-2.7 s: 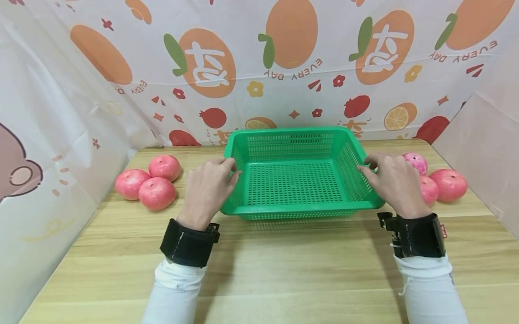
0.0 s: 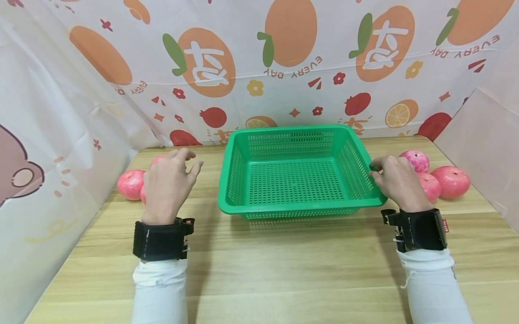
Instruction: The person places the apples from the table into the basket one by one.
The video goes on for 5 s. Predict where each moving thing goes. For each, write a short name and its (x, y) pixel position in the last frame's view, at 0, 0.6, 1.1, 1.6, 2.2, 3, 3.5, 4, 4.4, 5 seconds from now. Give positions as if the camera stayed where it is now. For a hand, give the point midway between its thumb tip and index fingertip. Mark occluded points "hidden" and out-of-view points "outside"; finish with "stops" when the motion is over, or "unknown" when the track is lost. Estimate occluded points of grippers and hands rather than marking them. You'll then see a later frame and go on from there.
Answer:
left hand: (182, 160) (176, 159) (171, 160) (168, 166) (164, 170) (159, 176) (154, 179) (150, 182) (153, 181) (162, 189)

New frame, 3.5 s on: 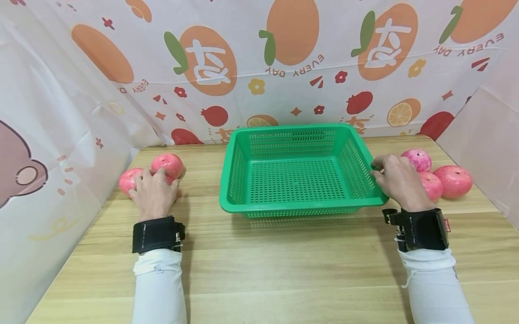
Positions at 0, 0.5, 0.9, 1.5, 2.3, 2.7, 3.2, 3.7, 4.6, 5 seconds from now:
red apple: hidden (162, 192) (164, 191) (166, 191) (170, 181) (178, 175) (185, 166) (197, 156) (214, 146) (225, 144)
left hand: (156, 178) (152, 181) (155, 179) (163, 187) (166, 177) (174, 171) (179, 162) (191, 152) (208, 145) (219, 142)

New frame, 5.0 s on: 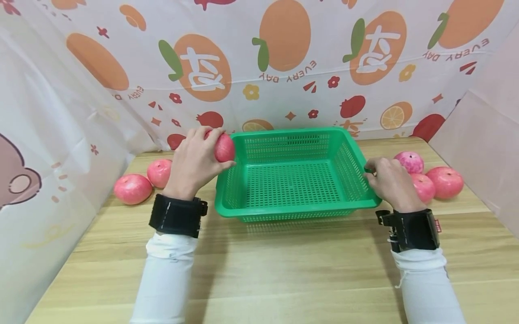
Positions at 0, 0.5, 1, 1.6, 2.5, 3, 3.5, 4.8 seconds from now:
red apple: (220, 148) (227, 148) (230, 145) (236, 142) (247, 142) (251, 143) (252, 145) (252, 155)
left hand: (214, 147) (221, 148) (223, 144) (230, 141) (241, 141) (246, 143) (245, 145) (244, 155)

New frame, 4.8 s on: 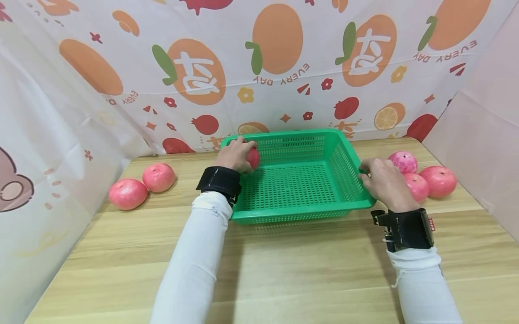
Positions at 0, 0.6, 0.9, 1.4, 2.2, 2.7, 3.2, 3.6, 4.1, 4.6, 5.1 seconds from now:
red apple: (247, 157) (248, 160) (249, 162) (251, 168) stops
left hand: (239, 157) (241, 161) (242, 163) (241, 165) (240, 164) (242, 166) (242, 162) (238, 153) (236, 150) (223, 150) (217, 151)

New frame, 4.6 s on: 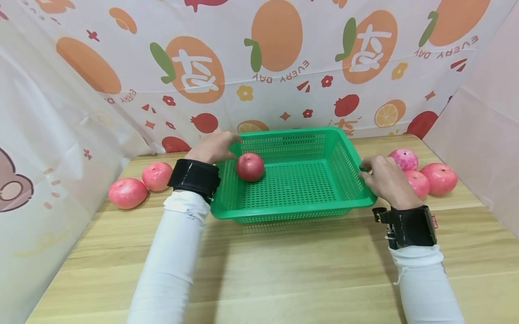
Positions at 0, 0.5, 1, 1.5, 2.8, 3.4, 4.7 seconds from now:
left hand: (223, 149) (216, 150) (208, 153) (206, 154) (185, 163) (174, 163) (159, 165)

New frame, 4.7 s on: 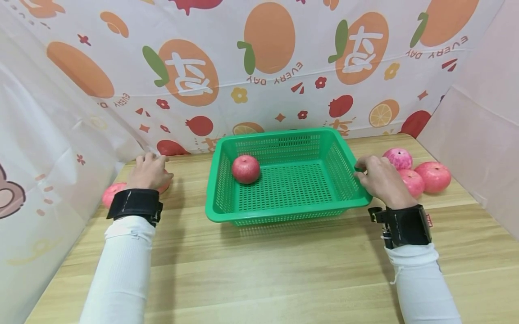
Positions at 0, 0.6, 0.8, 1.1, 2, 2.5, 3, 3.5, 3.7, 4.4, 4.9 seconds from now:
red apple: (155, 181) (155, 181) (155, 180) (157, 180) (162, 180) (163, 179) (165, 174) (170, 167) (171, 165) (176, 159) (181, 154)
left hand: (154, 168) (150, 172) (149, 175) (149, 176) (155, 177) (155, 178) (158, 173) (162, 166) (163, 164) (169, 156) (174, 153)

